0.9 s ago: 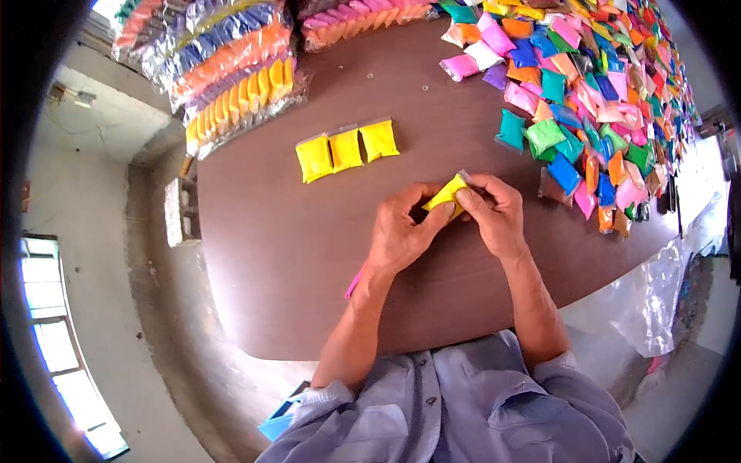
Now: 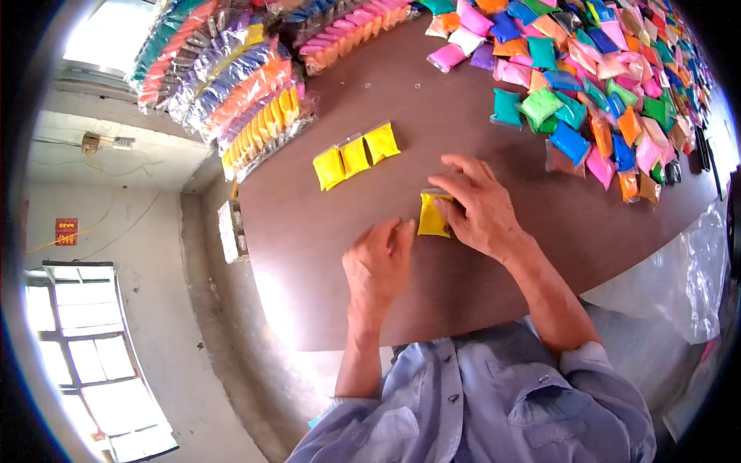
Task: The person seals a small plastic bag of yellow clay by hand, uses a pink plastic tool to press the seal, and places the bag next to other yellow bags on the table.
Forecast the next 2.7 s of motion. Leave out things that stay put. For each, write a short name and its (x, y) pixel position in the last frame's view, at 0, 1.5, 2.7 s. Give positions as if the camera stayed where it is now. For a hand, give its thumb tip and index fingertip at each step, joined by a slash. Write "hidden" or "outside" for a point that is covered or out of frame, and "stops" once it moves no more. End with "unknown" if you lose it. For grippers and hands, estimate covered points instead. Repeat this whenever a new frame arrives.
pink plastic tool: hidden (387, 257) (411, 217)
left hand: (405, 229)/(398, 223) (381, 273)/(375, 268) (404, 230)/(404, 220)
right hand: (442, 201)/(439, 182) (445, 236)/(443, 217) (447, 249)/(437, 229)

